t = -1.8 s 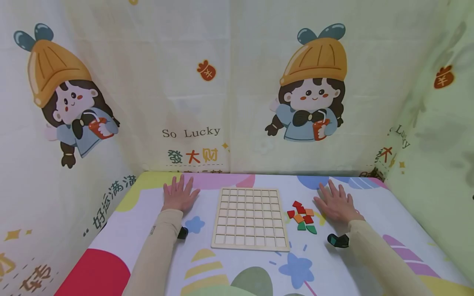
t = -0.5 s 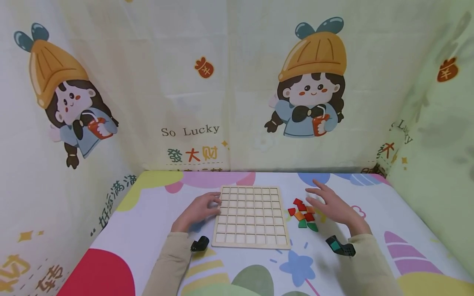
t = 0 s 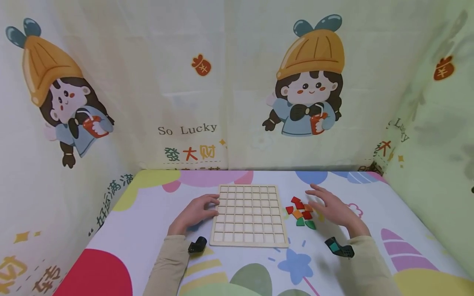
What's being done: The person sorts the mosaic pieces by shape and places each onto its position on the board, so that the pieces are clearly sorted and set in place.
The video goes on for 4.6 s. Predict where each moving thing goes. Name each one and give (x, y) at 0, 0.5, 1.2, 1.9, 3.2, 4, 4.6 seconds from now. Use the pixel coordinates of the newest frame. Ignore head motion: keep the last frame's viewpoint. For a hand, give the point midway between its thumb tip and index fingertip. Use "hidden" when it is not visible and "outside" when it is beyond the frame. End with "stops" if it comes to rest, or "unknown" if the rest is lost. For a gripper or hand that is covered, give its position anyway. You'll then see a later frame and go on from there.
red square tile: (307, 215) (307, 215) (306, 214) (308, 212) (295, 200) (280, 198) (263, 194)
right hand: (307, 200) (307, 206) (309, 215) (309, 215) (299, 202) (279, 201) (262, 198)

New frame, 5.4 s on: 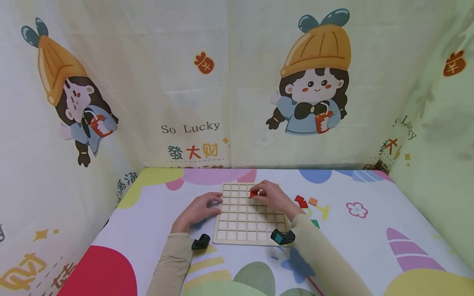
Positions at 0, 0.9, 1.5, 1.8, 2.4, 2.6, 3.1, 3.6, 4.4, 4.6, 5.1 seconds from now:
red square tile: (253, 194) (244, 199) stops
right hand: (251, 197) (242, 201) (241, 202) (241, 202) (241, 202) (241, 202) (241, 202) (241, 202) (247, 198) (251, 197) (265, 199)

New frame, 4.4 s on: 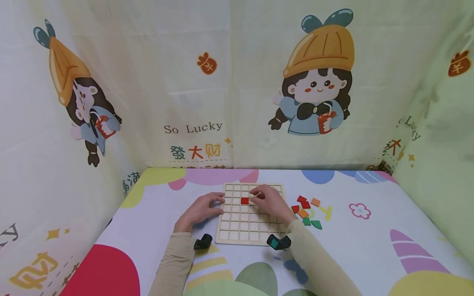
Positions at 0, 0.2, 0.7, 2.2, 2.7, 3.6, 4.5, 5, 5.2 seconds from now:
right hand: (249, 198) (253, 198) (267, 199) (313, 196) (316, 200) (315, 205) stops

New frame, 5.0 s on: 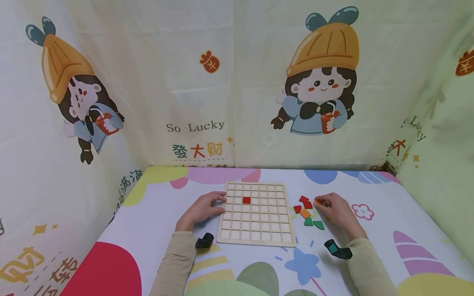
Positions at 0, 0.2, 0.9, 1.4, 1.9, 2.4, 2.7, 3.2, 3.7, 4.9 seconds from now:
orange square tile: (318, 201) (317, 202) (306, 196) (291, 196) (279, 196) (268, 195) (265, 195) (260, 196) (256, 199) (255, 200)
right hand: (317, 206) (317, 205) (306, 197) (290, 198) (277, 198) (267, 197) (263, 196) (258, 197) (253, 200) (252, 202)

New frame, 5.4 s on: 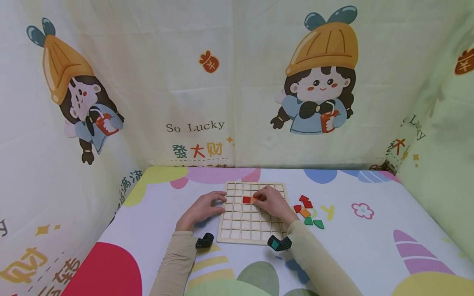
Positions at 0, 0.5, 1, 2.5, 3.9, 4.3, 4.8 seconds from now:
orange square tile: (305, 213) (305, 213) (305, 213) (305, 213) (305, 212) (314, 210) (320, 209)
right hand: (252, 202) (252, 202) (257, 199) (312, 206) (305, 214) (314, 213) (321, 212)

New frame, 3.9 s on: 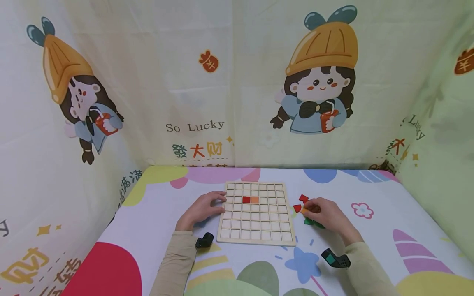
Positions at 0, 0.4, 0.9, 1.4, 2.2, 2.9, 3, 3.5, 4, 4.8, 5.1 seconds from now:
orange square tile: (304, 211) (314, 210) (320, 208) (321, 208) (321, 206) (317, 198) (314, 197) (298, 194) (287, 190) (275, 193) (271, 194)
right hand: (305, 214) (314, 213) (321, 212) (322, 211) (322, 209) (317, 200) (313, 200) (297, 197) (286, 193) (274, 196) (270, 197)

